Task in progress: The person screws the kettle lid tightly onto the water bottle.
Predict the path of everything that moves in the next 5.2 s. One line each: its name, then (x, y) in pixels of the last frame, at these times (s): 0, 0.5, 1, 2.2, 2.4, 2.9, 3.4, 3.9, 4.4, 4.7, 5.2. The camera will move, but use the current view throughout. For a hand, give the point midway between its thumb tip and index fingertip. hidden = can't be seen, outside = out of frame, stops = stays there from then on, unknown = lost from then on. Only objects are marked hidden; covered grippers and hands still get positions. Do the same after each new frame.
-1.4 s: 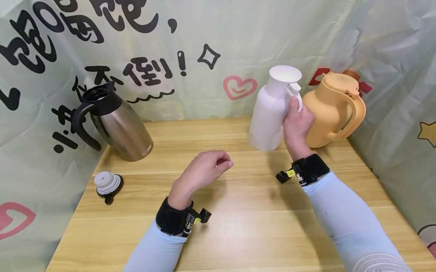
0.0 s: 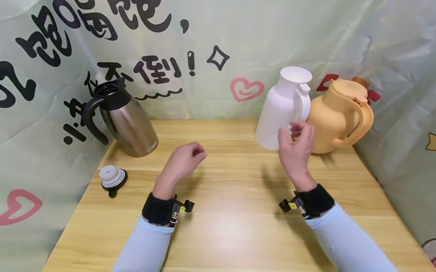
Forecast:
stainless steel thermos jug with black handle: (126, 120) (126, 120) (128, 119) (157, 126) (170, 128) (198, 134) (223, 142) (231, 140) stops
left hand: (208, 153) (149, 120) (93, 104) (137, 120) (152, 122) (183, 128) (210, 134) (215, 131) (217, 128) (214, 129) (157, 129)
right hand: (293, 126) (261, 156) (259, 161) (256, 161) (256, 161) (255, 161) (256, 162) (256, 162) (257, 163) stops

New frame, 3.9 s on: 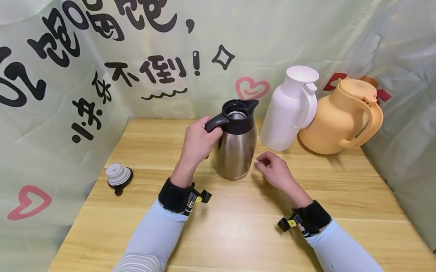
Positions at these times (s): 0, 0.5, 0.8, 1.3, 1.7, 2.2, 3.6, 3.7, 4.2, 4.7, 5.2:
black lid with white threaded stopper: (119, 177) (119, 177) (119, 177) (119, 177) (119, 177) (128, 175) (241, 177) (243, 174) (249, 163) (263, 136) (259, 94)
left hand: (219, 130) (221, 128) (218, 129) (162, 129) (132, 145) (130, 159) (239, 180) (240, 178) (246, 168) (230, 145) (225, 130)
right hand: (261, 162) (262, 163) (263, 163) (265, 163) (267, 162) (267, 162) (262, 164) (261, 164) (260, 160) (274, 135) (264, 90)

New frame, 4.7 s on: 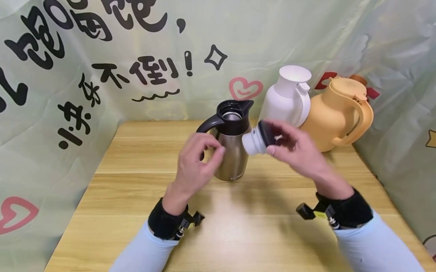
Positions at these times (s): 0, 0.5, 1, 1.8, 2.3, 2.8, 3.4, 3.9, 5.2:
stainless steel thermos jug with black handle: (231, 140) (230, 141) (237, 148) (238, 145) stops
black lid with white threaded stopper: (260, 138) (256, 96) (241, 109) (239, 109) (237, 109) (236, 109) (234, 109) stops
left hand: (225, 147) (220, 132) (244, 153) (245, 148) stops
right hand: (269, 135) (258, 91) (243, 106) (239, 111) (238, 111) (239, 110) (239, 110) (240, 101) (238, 102)

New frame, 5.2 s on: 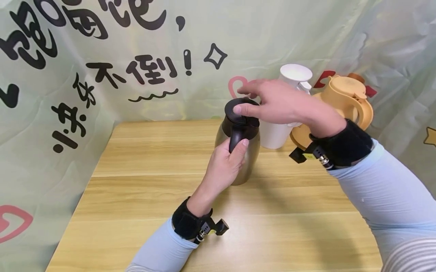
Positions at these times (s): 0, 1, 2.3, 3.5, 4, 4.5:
right hand: (241, 102) (249, 110) (241, 113) stops

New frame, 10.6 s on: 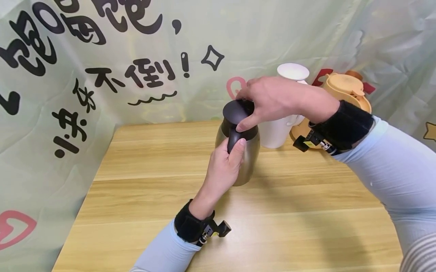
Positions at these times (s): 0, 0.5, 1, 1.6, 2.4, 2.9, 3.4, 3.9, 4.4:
left hand: (247, 147) (247, 146) (247, 146) (250, 158) (251, 155) stops

